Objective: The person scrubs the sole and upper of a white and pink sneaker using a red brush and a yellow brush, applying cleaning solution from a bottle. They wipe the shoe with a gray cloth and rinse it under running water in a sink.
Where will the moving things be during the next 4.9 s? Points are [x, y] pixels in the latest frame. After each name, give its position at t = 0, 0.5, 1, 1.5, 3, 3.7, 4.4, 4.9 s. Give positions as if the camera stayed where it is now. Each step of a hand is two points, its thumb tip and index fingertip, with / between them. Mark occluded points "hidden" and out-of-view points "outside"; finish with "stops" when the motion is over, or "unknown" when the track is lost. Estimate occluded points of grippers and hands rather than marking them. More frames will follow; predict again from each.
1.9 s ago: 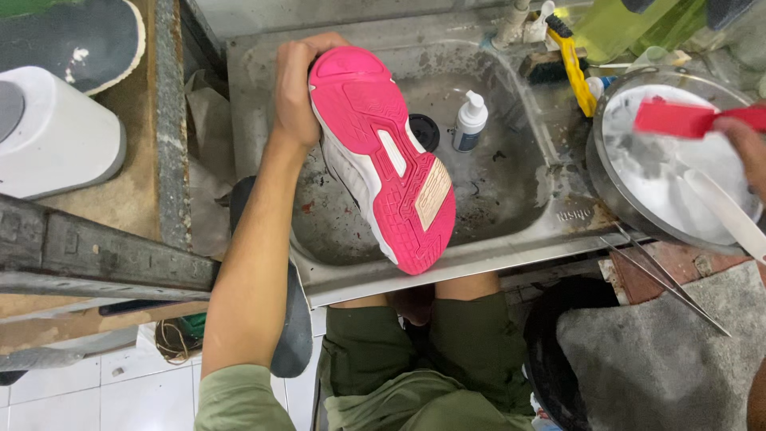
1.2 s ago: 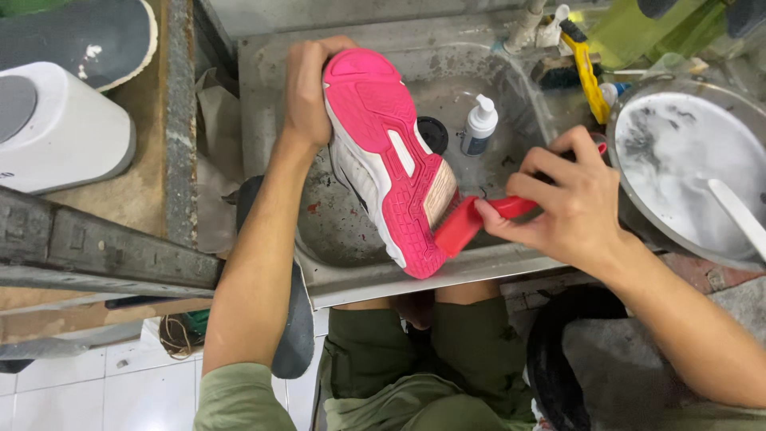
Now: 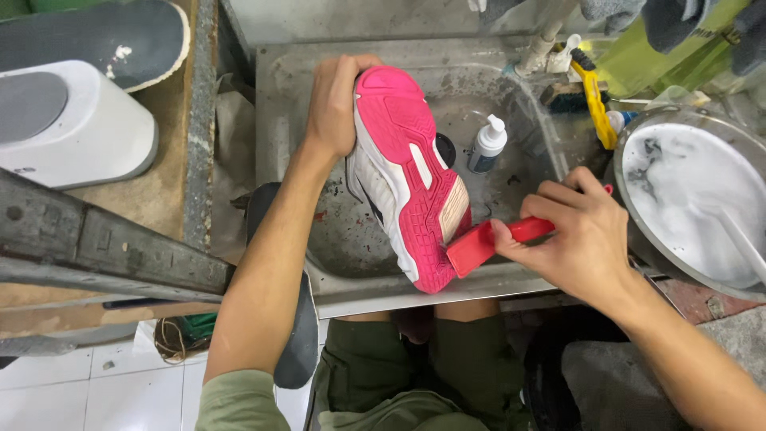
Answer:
red scrub brush: [522, 230] [527, 216] [521, 208] [511, 197] [518, 140] [536, 145] [540, 187] [524, 226]
left hand: [359, 66]/[371, 111] [363, 68]/[384, 103] [360, 66]/[360, 104] [360, 64]/[360, 106] [360, 69]/[356, 110] [358, 72]/[351, 107] [350, 72]/[369, 101] [354, 80]/[371, 97]
right hand: [499, 218]/[538, 241] [504, 204]/[541, 224] [494, 192]/[526, 210] [494, 183]/[518, 204] [501, 123]/[533, 145] [516, 129]/[546, 147] [507, 174]/[548, 189] [488, 224]/[529, 232]

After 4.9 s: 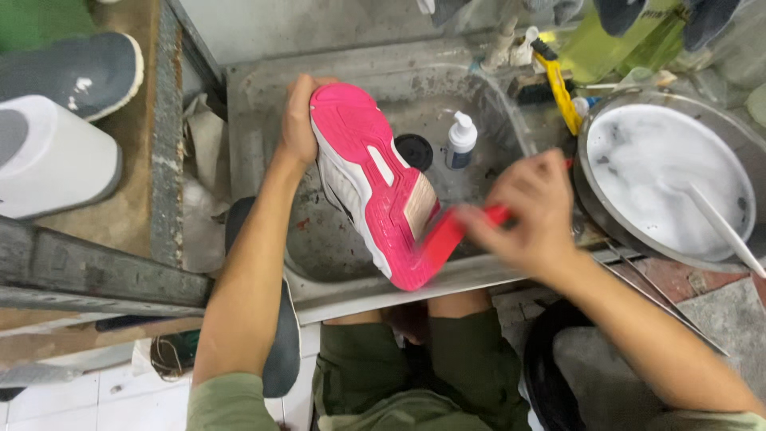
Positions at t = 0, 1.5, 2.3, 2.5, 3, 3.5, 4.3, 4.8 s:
red scrub brush: [488, 217] [518, 174] [482, 229] [487, 225] [500, 182] [457, 245] [530, 190] [584, 256]
left hand: [316, 90]/[337, 105] [312, 75]/[364, 102] [315, 78]/[365, 104] [316, 84]/[363, 101] [316, 87]/[360, 102] stops
right hand: [453, 217]/[493, 222] [490, 173]/[525, 183] [449, 230]/[479, 232] [458, 222]/[490, 226] [467, 178]/[503, 186] [414, 241]/[457, 248] [497, 182]/[534, 195] [566, 276]/[597, 264]

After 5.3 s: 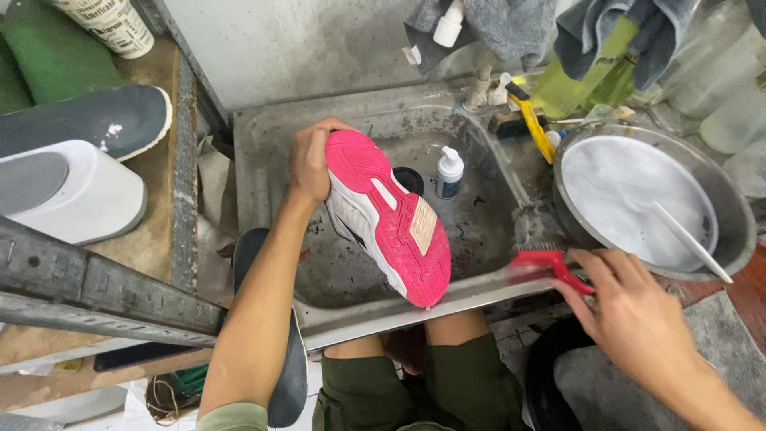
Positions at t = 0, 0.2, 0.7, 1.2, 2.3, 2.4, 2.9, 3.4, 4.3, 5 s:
white and pink sneaker: [385, 215] [385, 217] [387, 216] [385, 217] [371, 211] [371, 200] [381, 210] [383, 207] [377, 209] [398, 164]
gray cloth: [491, 29] [491, 29] outside [470, 140] [416, 252] [402, 295] [412, 322] [404, 322] [436, 363] [502, 238]
left hand: [328, 138]/[359, 145] [327, 139]/[360, 146] [328, 133]/[360, 142] [327, 134]/[359, 141] [323, 131]/[356, 137] [326, 132]/[359, 140] [321, 131]/[353, 141] [321, 133]/[356, 139] [315, 129]/[352, 129] [270, 100]/[303, 118]
right hand: [559, 292]/[577, 259] [557, 198]/[577, 172] outside [477, 223]/[498, 233] [403, 187]/[410, 174] [403, 252]/[402, 240] [419, 296]/[420, 281] [428, 287]/[430, 279] [420, 328]/[429, 321] [535, 207]/[549, 194]

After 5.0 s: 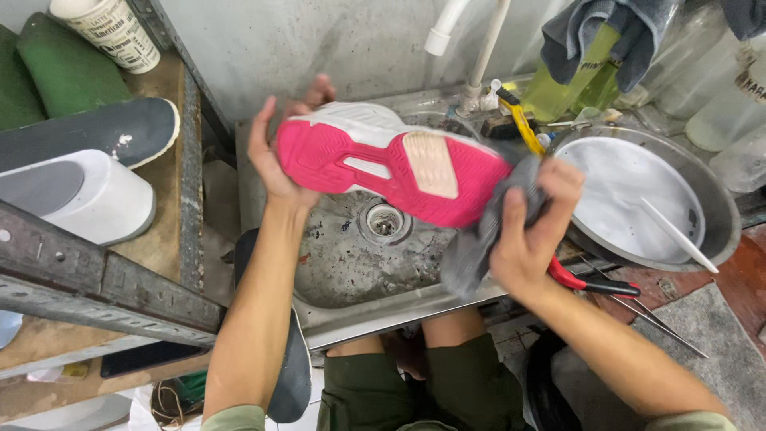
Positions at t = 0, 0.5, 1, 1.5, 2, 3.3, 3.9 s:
white and pink sneaker: [393, 164] [432, 162] [426, 207] [416, 199] [419, 203] [415, 198] [407, 210]
gray cloth: [491, 227] [532, 109] [454, 125] [429, 267] [482, 197] [396, 250] [458, 166]
left hand: [271, 107]/[302, 123] [381, 160]/[403, 155] [389, 140]/[401, 134] [381, 134]/[430, 124] [387, 138]/[453, 138] [382, 133]/[438, 139] [379, 133]/[431, 126]
right hand: [522, 200]/[535, 188] [517, 28]/[536, 15] [416, 83]/[425, 74] [414, 286]/[406, 274] [466, 157]/[464, 146] [402, 271]/[394, 261] [429, 155]/[426, 143]

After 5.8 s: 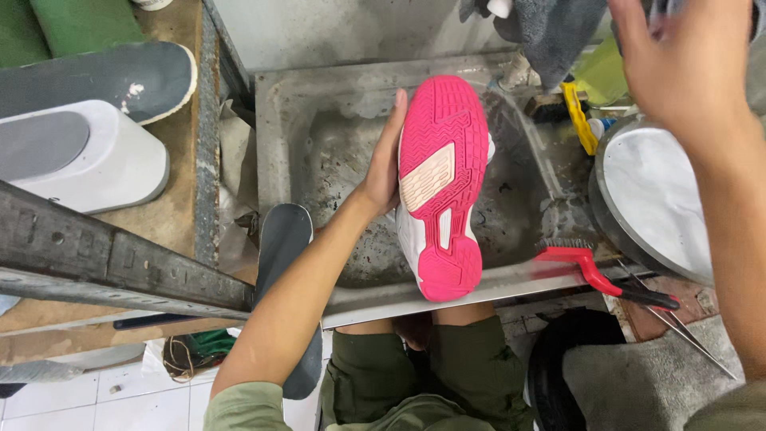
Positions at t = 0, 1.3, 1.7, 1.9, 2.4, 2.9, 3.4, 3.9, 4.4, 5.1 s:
white and pink sneaker: [440, 188] [446, 192] [450, 192] [448, 192] [454, 193] [447, 192] [380, 132] [371, 125] [429, 193] [435, 190]
red scrub brush: [596, 277] [537, 204] [549, 189] [523, 228] [570, 191] [626, 38] [468, 240] [428, 184] [420, 112] [756, 15]
gray cloth: [551, 30] [551, 30] [551, 30] [551, 30] [551, 30] [551, 30] [477, 90] [434, 108] [417, 71] outside
left hand: [402, 100]/[473, 111] [424, 117]/[463, 121] [423, 119]/[466, 121] [426, 120]/[466, 122] [428, 120]/[464, 115] [407, 117]/[445, 122] [344, 104]/[378, 88] [345, 94]/[383, 84] [345, 106]/[409, 68] [385, 106]/[420, 108]

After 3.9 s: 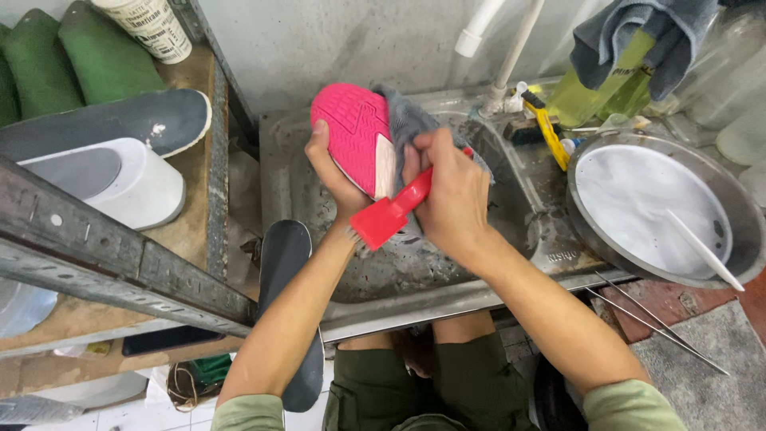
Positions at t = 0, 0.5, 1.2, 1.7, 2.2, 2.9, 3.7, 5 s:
white and pink sneaker: [359, 146] [414, 203] [420, 201] [427, 204] [440, 200] [446, 222] [432, 200] [431, 202]
red scrub brush: [412, 194] [400, 133] [669, 42] [615, 110] [512, 231] [505, 269] [575, 288] hidden
gray cloth: [413, 129] [397, 100] [548, 30] [509, 35] stops
left hand: [336, 121]/[368, 112] [337, 131]/[390, 97] [372, 131]/[403, 131] [387, 134]/[423, 133] [433, 137]/[434, 121] [459, 153]/[465, 160] [435, 170]/[432, 156] [455, 173]/[433, 156]
right hand: [412, 154]/[419, 150] [399, 88]/[412, 85] [623, 20]/[640, 17] [588, 89]/[594, 80] [469, 238]/[483, 151] [467, 273]/[474, 215] [580, 303]/[580, 288] [494, 211]/[502, 178]

